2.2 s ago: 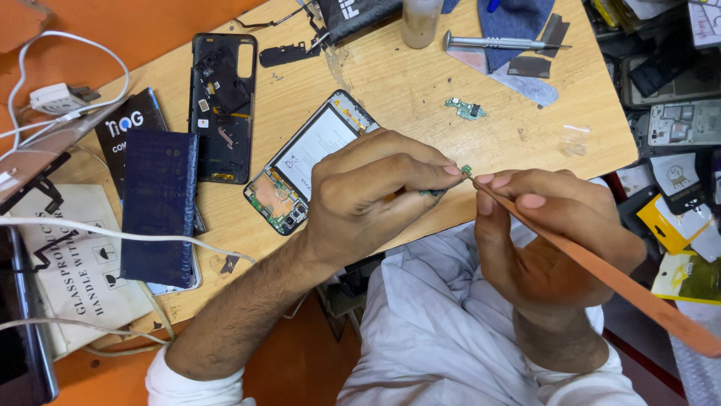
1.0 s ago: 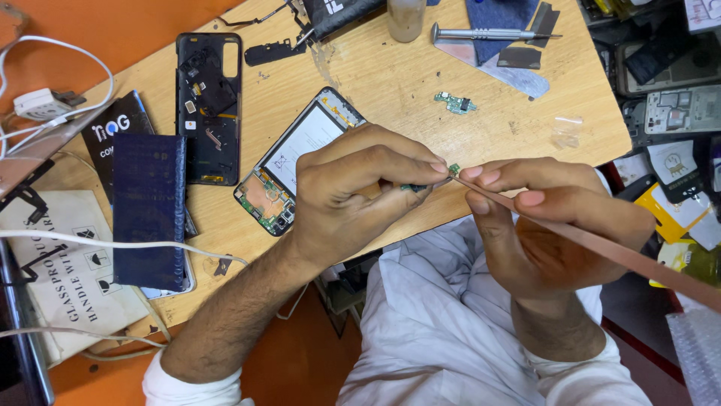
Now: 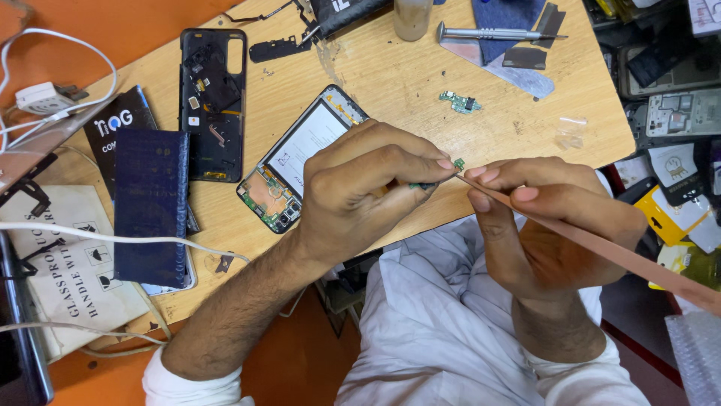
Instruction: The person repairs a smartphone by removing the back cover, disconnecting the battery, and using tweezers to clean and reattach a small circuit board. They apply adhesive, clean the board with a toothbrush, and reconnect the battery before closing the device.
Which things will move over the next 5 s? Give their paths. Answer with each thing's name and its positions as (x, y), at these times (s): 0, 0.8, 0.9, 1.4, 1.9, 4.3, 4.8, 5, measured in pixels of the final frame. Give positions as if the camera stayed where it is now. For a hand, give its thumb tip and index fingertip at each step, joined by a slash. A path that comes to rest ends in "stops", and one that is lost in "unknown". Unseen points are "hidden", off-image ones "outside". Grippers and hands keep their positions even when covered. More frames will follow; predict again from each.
metal tweezers: (586, 239) (519, 72) (512, 54) (452, 61) stops
small green circuit board with black jack: (437, 178) (427, 159) (414, 146) (421, 157) (435, 151) (421, 139) (419, 174) (422, 171)
left hand: (431, 178)/(438, 169) (428, 163)/(426, 149) (424, 152)/(419, 135) (429, 165)/(428, 142) (432, 176)/(424, 149) (430, 145)/(428, 134) (426, 177)/(423, 161) (426, 174)/(423, 155)
right hand: (480, 189)/(522, 190) (543, 118)/(594, 104) (535, 105)/(572, 91) (505, 122)/(524, 104) (465, 144)/(484, 136) unknown

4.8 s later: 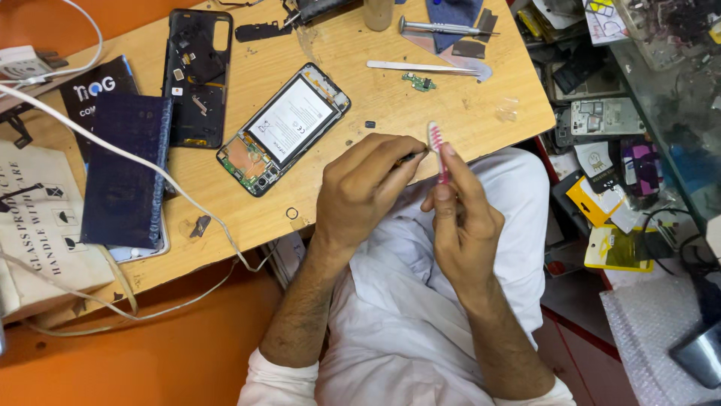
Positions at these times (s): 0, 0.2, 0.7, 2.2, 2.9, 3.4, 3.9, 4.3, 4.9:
small green circuit board with black jack: (410, 157) (412, 155) (410, 156) hidden hidden hidden (409, 169) (424, 173) (432, 166)
pink and white toothbrush: (444, 180) (437, 177) (440, 185) (434, 193) (437, 188) (435, 192) (485, 167) (472, 159) (485, 143)
left hand: (416, 160)/(413, 145) (416, 158)/(412, 141) (415, 158)/(412, 142) (412, 164)/(409, 156) (412, 164)/(411, 153) (409, 168)/(409, 159) (418, 175)/(411, 159) (421, 177)/(423, 161) (417, 169)/(422, 143)
right hand: (442, 185)/(453, 149) (434, 181)/(440, 146) (440, 187)/(442, 153) (429, 191)/(430, 158) (424, 193)/(428, 158) (427, 201)/(427, 163) (458, 183)/(463, 162) (442, 167)/(445, 154) (451, 159)/(460, 149)

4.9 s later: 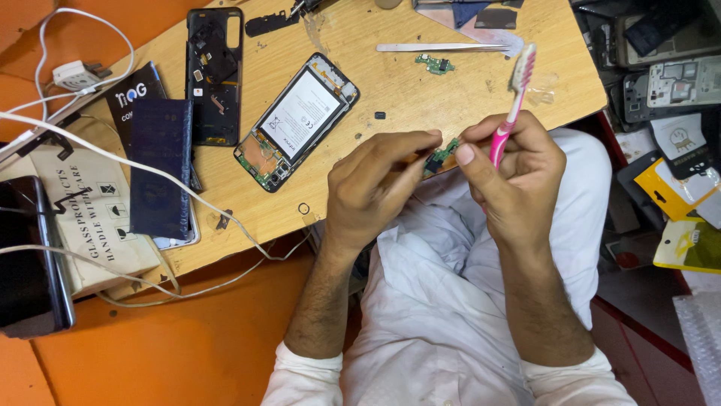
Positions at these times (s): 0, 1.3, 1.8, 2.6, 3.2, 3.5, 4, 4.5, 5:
small green circuit board with black jack: (443, 155) (419, 149) (423, 152) (418, 158) (432, 158) (428, 145) (402, 117) (412, 120) (402, 121)
pink and white toothbrush: (504, 129) (452, 183) (457, 180) (444, 188) (483, 156) (474, 130) (445, 165) (433, 163) (434, 159)
left hand: (426, 158)/(428, 131) (411, 150)/(420, 146) (411, 152)/(420, 148) (406, 157)/(415, 151) (414, 147)/(434, 149) (433, 159)/(434, 129) (403, 129)/(413, 113) (394, 133)/(412, 125) (384, 127)/(405, 123)
right hand: (464, 147)/(476, 135) (451, 180)/(449, 160) (449, 184)/(449, 164) (450, 188)/(452, 165) (456, 158)/(464, 146) (455, 141)/(455, 133) (443, 160)/(448, 139) (430, 158)/(430, 143) (425, 158)/(428, 143)

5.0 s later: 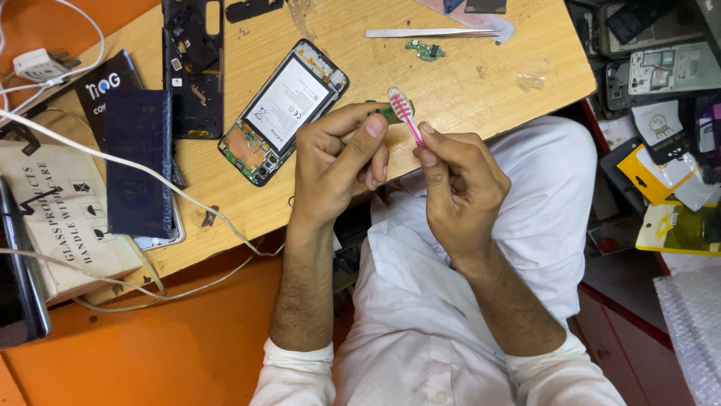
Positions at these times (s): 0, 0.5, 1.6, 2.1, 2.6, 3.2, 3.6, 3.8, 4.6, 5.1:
small green circuit board with black jack: (391, 114) (388, 107) (419, 98) (455, 67) (461, 49) (453, 44) (444, 45) (441, 44) (425, 45) (415, 46)
pink and white toothbrush: (426, 152) (414, 153) (478, 40) (490, 37) stops
opened smartphone with exposed battery: (283, 113) (283, 113) (283, 113) (283, 113) (283, 113) (283, 113) (283, 113) (283, 113) (283, 113) (327, 112)
left hand: (373, 120)/(394, 115) (368, 116)/(390, 110) (420, 117)/(420, 75) (435, 123)/(422, 77) (416, 116)/(394, 97) (409, 161)/(408, 150) (381, 159)/(375, 137) (376, 166)/(383, 138) (379, 162)/(382, 137) (369, 111)/(313, 39)
right hand: (416, 152)/(418, 136) (415, 150)/(416, 133) (461, 57)/(464, 41) (466, 57)/(471, 38) (474, 41)/(476, 9) (450, 65)/(463, 8) (439, 71)/(457, 3) (441, 72)/(454, 11) (568, 400)/(559, 380) (426, 68)/(429, 38)

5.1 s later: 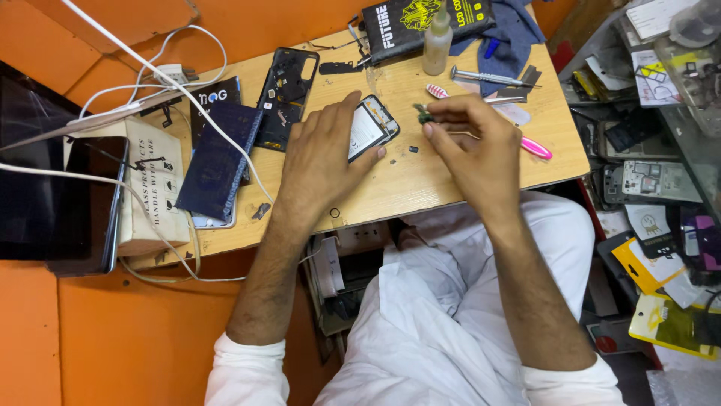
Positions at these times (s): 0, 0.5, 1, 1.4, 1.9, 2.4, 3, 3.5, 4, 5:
small green circuit board with black jack: (424, 113) (390, 106) (390, 98) (382, 98) (413, 87) (421, 92) (407, 123) (394, 121) stops
opened smartphone with exposed battery: (351, 138) (338, 131) (333, 117) (333, 117) (332, 124) (333, 140) stops
tiny black rubber cap: (413, 149) (413, 149) (413, 149) (413, 149) (413, 149) (413, 149) (384, 123) (384, 124) (384, 122) (386, 128)
left hand: (381, 152)/(353, 92) (372, 148)/(349, 82) (368, 139)/(367, 94) (372, 140)/(372, 101) (369, 148)/(370, 105) (393, 150)/(392, 129) (379, 126)/(381, 121) (377, 123)/(379, 122) (378, 123)/(375, 120) (381, 131)/(380, 127)
right hand: (429, 130)/(434, 110) (403, 114)/(405, 100) (400, 110)/(402, 96) (395, 108)/(396, 96) (419, 96)/(425, 86) (434, 98)/(434, 87) (410, 123)/(421, 98) (401, 123)/(410, 101) (403, 120)/(405, 109) (398, 124)/(405, 99)

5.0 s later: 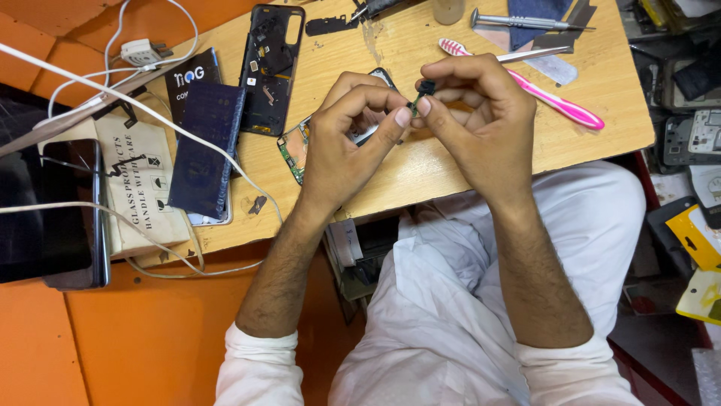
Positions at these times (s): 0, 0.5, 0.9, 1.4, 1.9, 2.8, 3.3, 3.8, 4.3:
left hand: (404, 112)/(402, 107) (401, 107)/(401, 106) (403, 110)/(403, 104) (405, 117)/(407, 102) (403, 117)/(404, 104) (408, 121)/(403, 108) (412, 125)/(404, 109) (406, 114)/(404, 103) (409, 119)/(400, 103)
right hand: (424, 101)/(433, 69) (426, 102)/(434, 72) (425, 102)/(433, 73) (428, 101)/(433, 71) (425, 102)/(430, 73) (422, 108)/(420, 80) (423, 106)/(424, 76) (422, 105)/(428, 70) (424, 102)/(427, 79)

